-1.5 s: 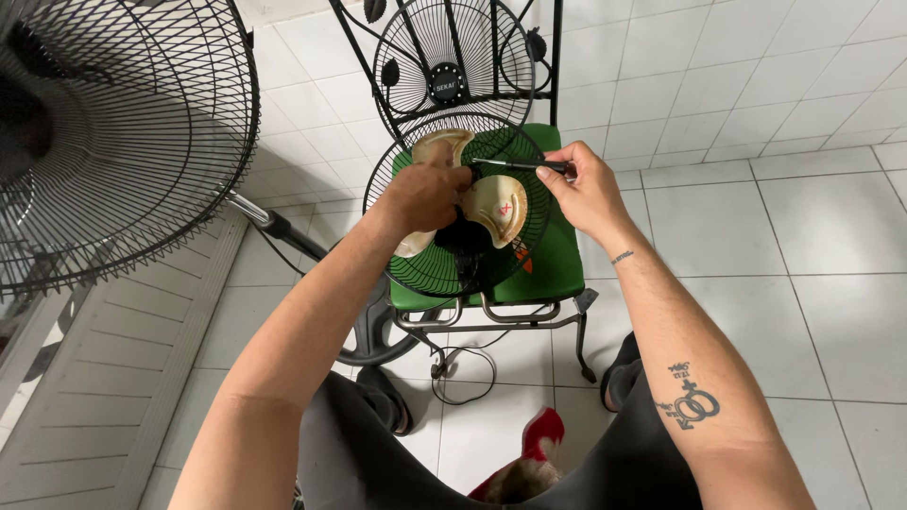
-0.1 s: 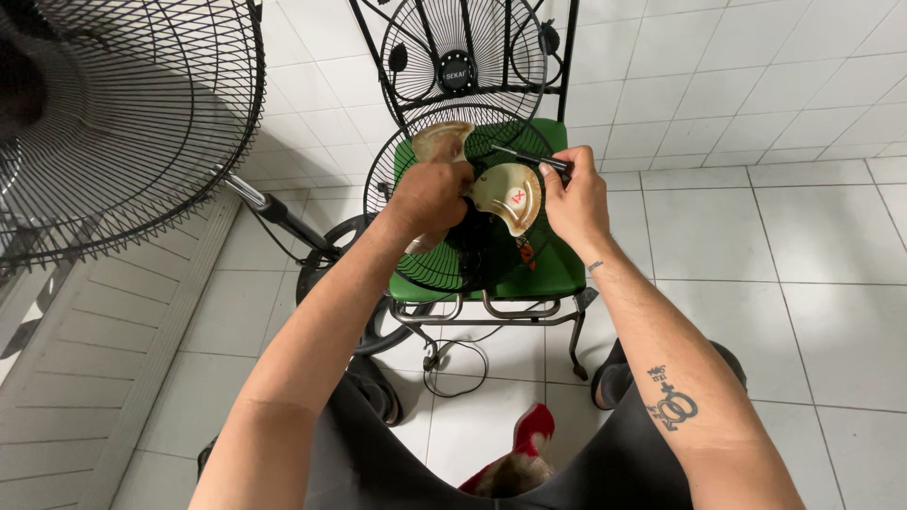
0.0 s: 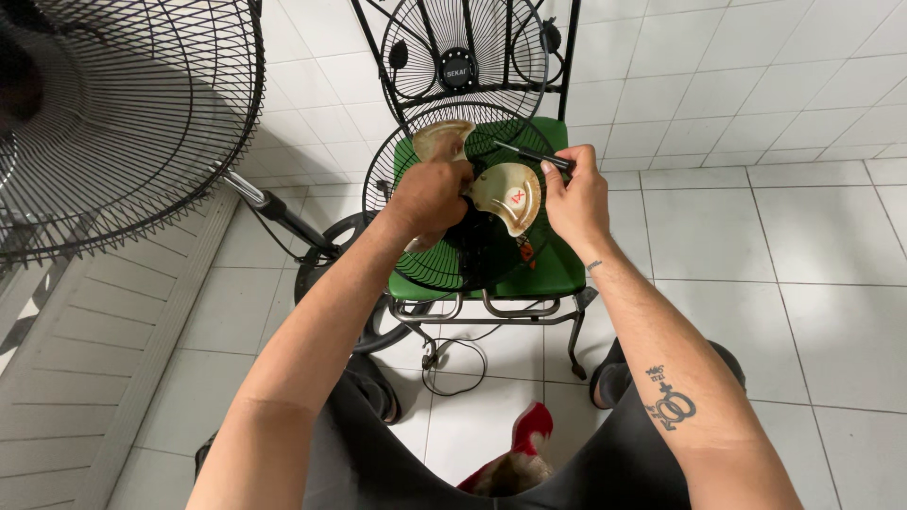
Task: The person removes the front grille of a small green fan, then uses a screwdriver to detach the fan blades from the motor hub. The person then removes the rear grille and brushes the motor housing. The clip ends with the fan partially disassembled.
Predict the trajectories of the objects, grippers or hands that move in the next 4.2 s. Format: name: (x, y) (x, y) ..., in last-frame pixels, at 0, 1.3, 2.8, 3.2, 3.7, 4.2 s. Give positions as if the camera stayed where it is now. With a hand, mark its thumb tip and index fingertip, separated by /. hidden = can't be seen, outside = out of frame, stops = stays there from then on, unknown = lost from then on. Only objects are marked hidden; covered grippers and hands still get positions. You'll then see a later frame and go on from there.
black-handled screwdriver: (541, 156) (546, 162) (474, 184) (448, 193) (452, 192) (469, 183)
three-bladed metal fan propeller: (465, 190) (390, 162) (440, 200) (439, 209) (442, 210) (449, 207)
left hand: (456, 201)/(466, 182) (380, 168)/(368, 156) (433, 212)/(434, 172) (441, 214)/(433, 174) stops
right hand: (546, 163)/(561, 159) (517, 164)/(525, 155) (465, 201)/(466, 198) (449, 207)/(446, 198) (455, 206)/(452, 197) (457, 206)/(465, 188)

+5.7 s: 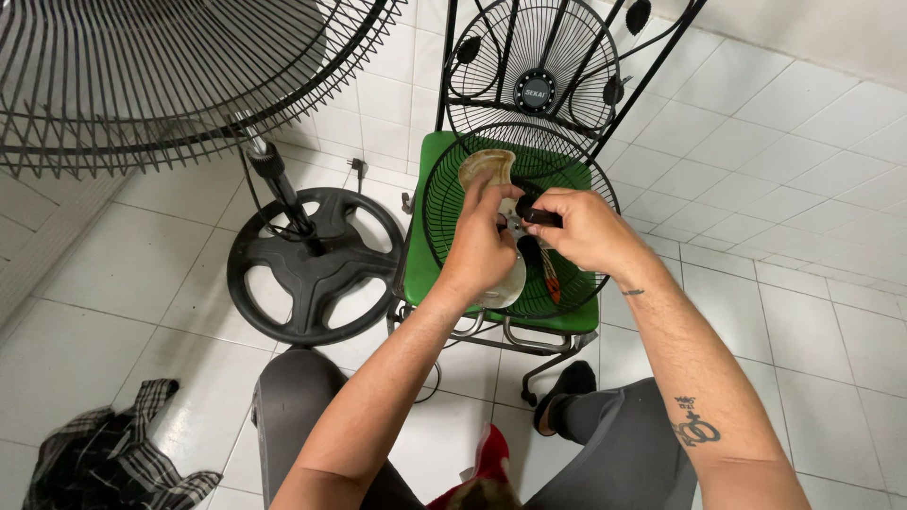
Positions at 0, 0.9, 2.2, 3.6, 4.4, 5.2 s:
black-handled screwdriver: (540, 217) (535, 218) (719, 228) (625, 394) (694, 345) (689, 209)
three-bladed metal fan propeller: (510, 224) (516, 227) (693, 239) (617, 385) (628, 372) (628, 372)
left hand: (499, 234)/(518, 190) (509, 238)/(525, 193) (553, 250)/(569, 217) (582, 357)/(577, 347) (656, 339)/(658, 326) (499, 200)/(501, 164)
right hand: (530, 231)/(528, 220) (535, 233)/(529, 220) (686, 235)/(710, 255) (615, 384)/(620, 405) (686, 334)/(684, 351) (723, 170)/(695, 180)

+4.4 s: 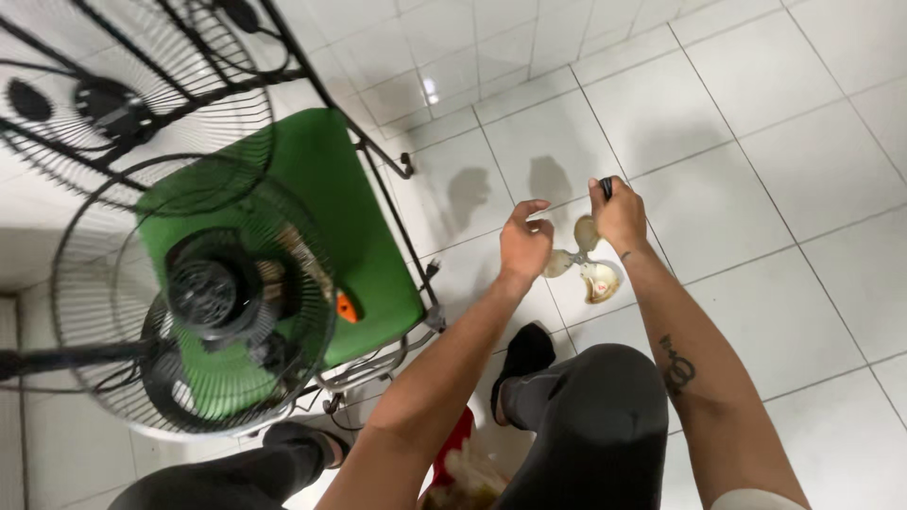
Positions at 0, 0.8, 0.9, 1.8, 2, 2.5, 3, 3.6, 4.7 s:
black-handled screwdriver: (607, 188) (335, 162) (316, 158) (288, 198) (280, 209) (268, 228) (246, 244) (231, 240) (241, 228)
left hand: (543, 224)/(543, 205) (142, 299)/(79, 280) (153, 307)/(68, 293) (193, 312)/(140, 284) (166, 309)/(97, 281) (269, 298)/(234, 250) (281, 296)/(244, 244) (276, 297)/(239, 248) (289, 242)/(289, 223)
right hand: (590, 183)/(601, 199) (295, 105)/(318, 116) (284, 122)/(304, 127) (286, 182)/(295, 151) (278, 198)/(284, 171) (260, 230)/(255, 196) (233, 201)/(243, 221) (186, 187)/(213, 193) (218, 240)/(223, 208)

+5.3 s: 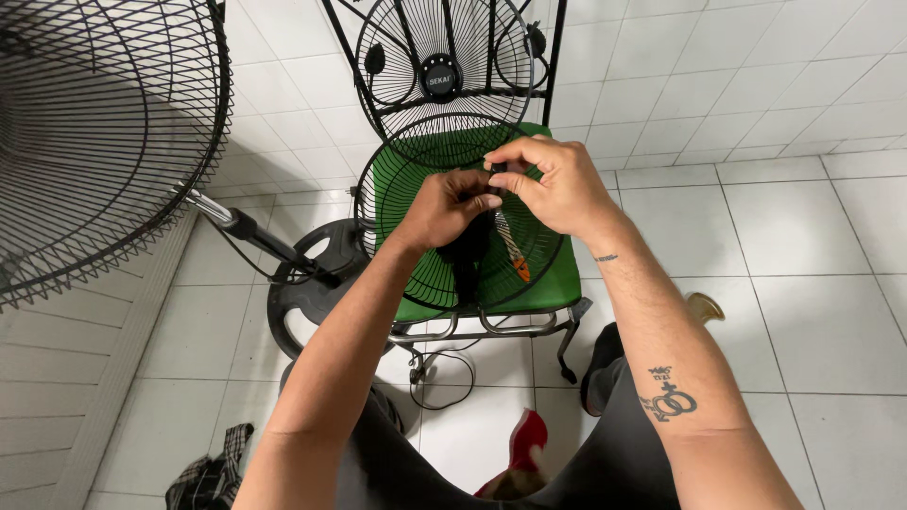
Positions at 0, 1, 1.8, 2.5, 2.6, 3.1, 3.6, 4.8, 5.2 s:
left hand: (497, 203)/(496, 189) (499, 198)/(497, 189) (510, 195)/(490, 188) (498, 189)/(476, 185) (500, 190)/(477, 185) (500, 195)/(499, 182) (502, 195)/(501, 185) (503, 201)/(494, 176) (507, 204)/(492, 184)
right hand: (492, 178)/(490, 160) (477, 179)/(489, 155) (485, 168)/(495, 141) (476, 174)/(495, 153) (477, 174)/(495, 154) (485, 177)/(496, 153) (498, 173)/(489, 151) stops

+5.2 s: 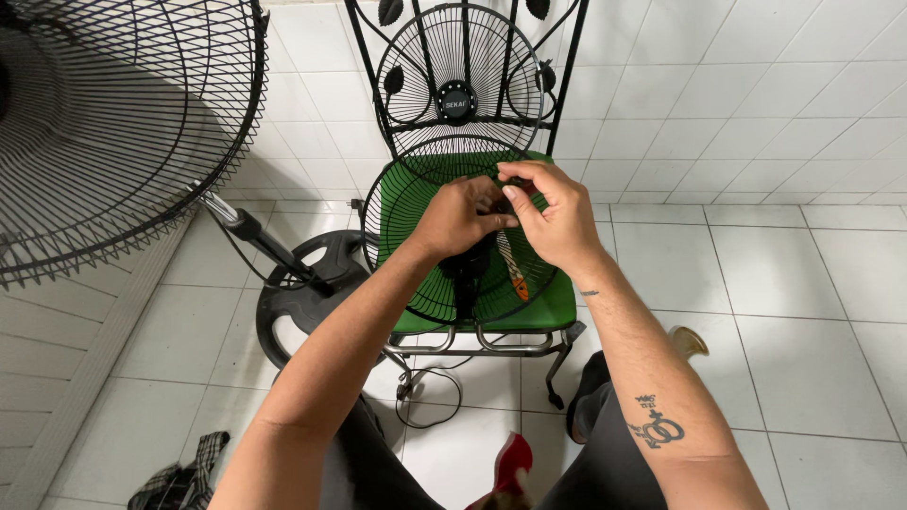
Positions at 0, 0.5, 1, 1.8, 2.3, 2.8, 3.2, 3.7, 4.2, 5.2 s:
black-handled screwdriver: (507, 191) (512, 188) (506, 170) (448, 197) (445, 197) (447, 194) (448, 192) (427, 198) (426, 212) (417, 198)
left hand: (512, 225)/(499, 205) (488, 218)/(499, 177) (399, 175)/(412, 164) (407, 203)/(418, 193) (422, 216)/(436, 204) (422, 216)/(435, 204) (426, 216)/(441, 207) (426, 217)/(436, 207) (399, 204)/(410, 195) (443, 215)/(433, 203)
right hand: (504, 191)/(502, 167) (507, 192)/(505, 164) (523, 163)/(539, 133) (453, 189)/(451, 162) (450, 188)/(447, 162) (450, 190)/(449, 162) (452, 184)/(454, 157) (427, 181)/(431, 178) (423, 143)/(442, 182) (412, 194)/(416, 178)

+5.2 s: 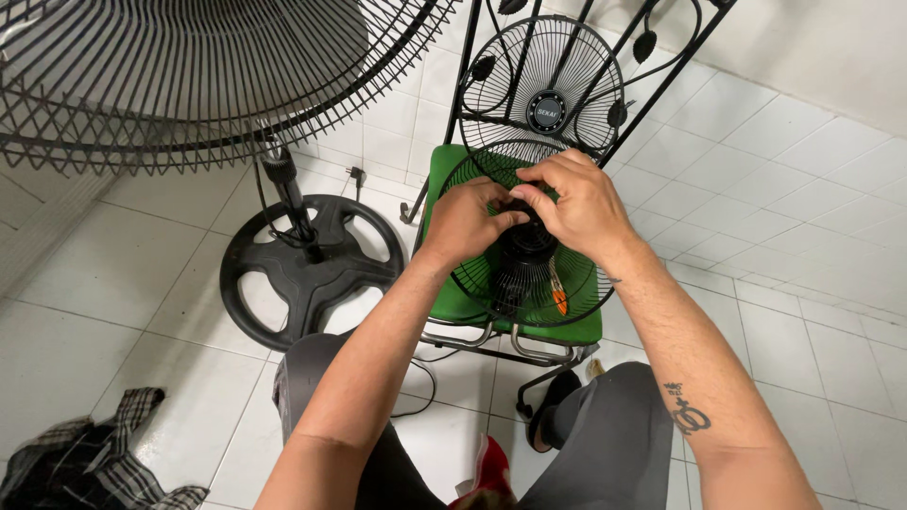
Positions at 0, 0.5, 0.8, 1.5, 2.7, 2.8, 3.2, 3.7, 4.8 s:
black-handled screwdriver: (522, 198) (523, 192) (522, 193) (530, 191) (531, 200) (529, 194) (530, 199) (531, 195) (672, 200)
left hand: (522, 221)/(509, 207) (526, 214)/(513, 197) (527, 216)/(508, 200) (524, 222)/(518, 204) (526, 223)/(521, 201) (527, 222)/(515, 202) (529, 223)/(527, 192) (525, 234)/(522, 198) (491, 226)/(509, 207)
right hand: (518, 193)/(526, 179) (512, 193)/(540, 181) (509, 196)/(540, 190) (518, 193)/(544, 185) (537, 201)/(520, 195) (528, 203)/(526, 186) (535, 197)/(534, 191) (543, 197)/(528, 189) (708, 152)/(715, 140)

